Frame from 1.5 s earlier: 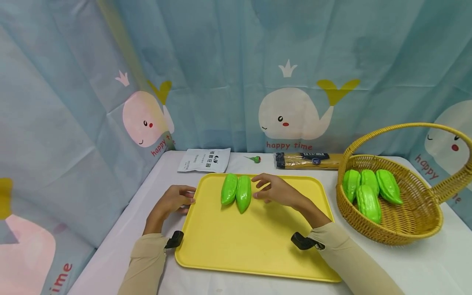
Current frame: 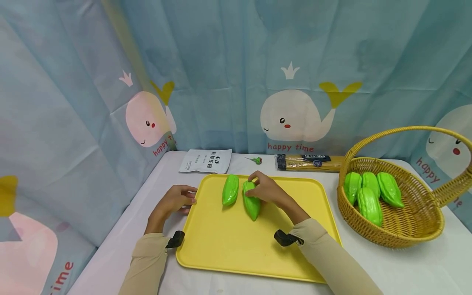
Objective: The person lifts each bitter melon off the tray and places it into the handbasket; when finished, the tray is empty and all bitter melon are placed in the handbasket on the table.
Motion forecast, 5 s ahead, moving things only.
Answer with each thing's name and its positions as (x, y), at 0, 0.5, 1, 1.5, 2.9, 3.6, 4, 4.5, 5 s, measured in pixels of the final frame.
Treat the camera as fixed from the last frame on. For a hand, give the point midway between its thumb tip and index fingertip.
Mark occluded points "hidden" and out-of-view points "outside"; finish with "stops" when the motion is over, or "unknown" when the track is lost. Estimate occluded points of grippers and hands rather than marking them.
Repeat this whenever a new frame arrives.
green bitter melon: (251, 200) (267, 200) (300, 202) (336, 199) (395, 201) (393, 207) (390, 209) stops
right hand: (242, 188) (257, 187) (288, 186) (326, 180) (394, 182) (390, 190) (391, 190) (391, 177) (351, 181)

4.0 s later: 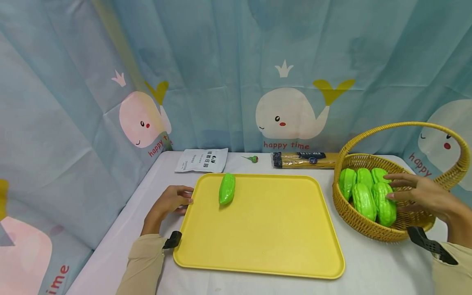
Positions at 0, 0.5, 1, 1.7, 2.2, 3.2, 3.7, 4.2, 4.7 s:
green bitter melon: (227, 189) (227, 189) (227, 189) (227, 189) (227, 189) (227, 189) (227, 189) (230, 196) (240, 197)
right hand: (385, 185) (385, 173) (345, 177) (286, 203) (261, 200) (227, 184) (220, 186) (218, 187) (231, 186)

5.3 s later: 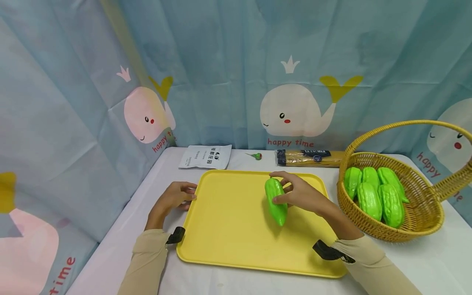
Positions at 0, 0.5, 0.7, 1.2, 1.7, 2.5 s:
green bitter melon: (276, 202) (318, 199) (335, 195) (371, 189) (403, 190) (411, 202)
right hand: (268, 188) (308, 183) (326, 176) (363, 167) (402, 169) (411, 185)

